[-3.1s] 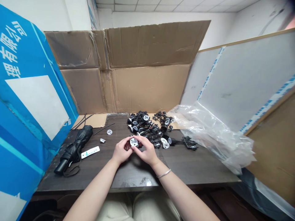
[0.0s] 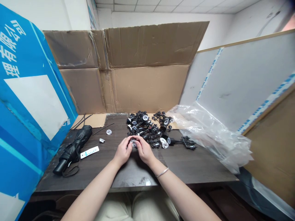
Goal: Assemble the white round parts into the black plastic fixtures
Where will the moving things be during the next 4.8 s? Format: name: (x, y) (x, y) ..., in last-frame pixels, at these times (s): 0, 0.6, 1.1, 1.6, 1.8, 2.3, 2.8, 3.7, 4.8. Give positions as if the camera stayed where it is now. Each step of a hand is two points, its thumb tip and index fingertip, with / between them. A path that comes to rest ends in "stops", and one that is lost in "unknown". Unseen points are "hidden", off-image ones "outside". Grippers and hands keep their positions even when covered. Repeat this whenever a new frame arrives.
right hand: (137, 142)/(133, 137) (135, 144)/(130, 137) (134, 144)/(130, 138) (134, 143)/(130, 136) (134, 143)/(130, 136) (136, 143)/(131, 138) (136, 143)/(133, 138) (138, 137)/(135, 138) (141, 135)/(139, 135)

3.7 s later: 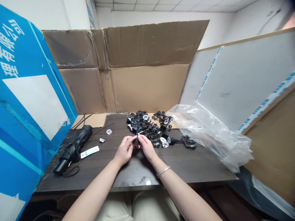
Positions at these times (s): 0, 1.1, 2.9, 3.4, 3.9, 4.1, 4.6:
black plastic fixture with cord: (136, 141) (137, 140) (166, 119) hidden hidden hidden hidden
black plastic fixture with cord: hidden hidden (140, 144) (138, 144) (142, 136) (140, 132) (133, 140)
left hand: (132, 145)/(137, 137) (132, 146)/(134, 136) (132, 147)/(135, 143) (128, 145)/(131, 142) (130, 143)/(132, 139) (131, 143)/(130, 134) (132, 142)/(130, 133)

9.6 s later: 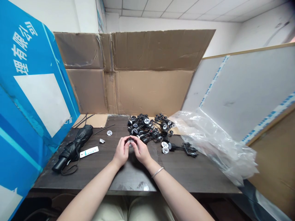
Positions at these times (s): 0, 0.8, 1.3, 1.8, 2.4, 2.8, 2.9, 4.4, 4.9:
black plastic fixture with cord: (130, 144) (131, 145) (131, 145) (131, 146) (130, 144) (131, 143) (131, 143) (168, 119) (168, 123)
left hand: (128, 143)/(130, 138) (127, 142)/(130, 138) (128, 142)/(128, 140) (128, 143)/(128, 142) (125, 141)/(128, 139) (126, 141)/(129, 139) (126, 141)/(129, 139) (129, 142)/(131, 143) (129, 143)/(132, 144)
right hand: (132, 143)/(129, 137) (130, 147)/(130, 137) (129, 148)/(128, 139) (129, 149)/(129, 141) (129, 148)/(129, 137) (130, 147)/(130, 137) (130, 147)/(130, 137) (168, 119)/(169, 118) (168, 124)/(170, 122)

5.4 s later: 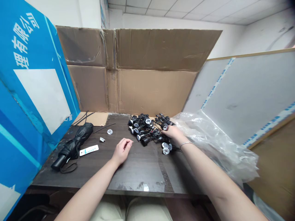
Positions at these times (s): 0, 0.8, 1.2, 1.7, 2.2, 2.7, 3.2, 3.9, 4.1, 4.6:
black fixture with gold rim: hidden (171, 124) (173, 116) (139, 131) (130, 133) (137, 138) (140, 138) (151, 137) stops
white round part: (110, 131) (110, 131) (110, 131) (110, 131) (110, 131) (110, 131) (110, 131) (110, 131) (112, 132) (117, 133)
left hand: (131, 142)/(133, 144) (131, 143)/(133, 144) (131, 143)/(133, 144) (129, 142)/(128, 135) (132, 147)/(132, 138) (131, 145)/(132, 135) (131, 145)/(132, 136) (110, 134)/(109, 129) (112, 132)/(110, 133) (113, 135)/(114, 135)
right hand: (161, 131)/(164, 131) (173, 117)/(175, 122) (175, 113)/(173, 116) (143, 127)/(139, 127) (136, 136)/(135, 134) (140, 136)/(137, 136) (142, 135)/(138, 136) (153, 131)/(149, 136) (154, 133)/(149, 136) (154, 134)/(149, 137)

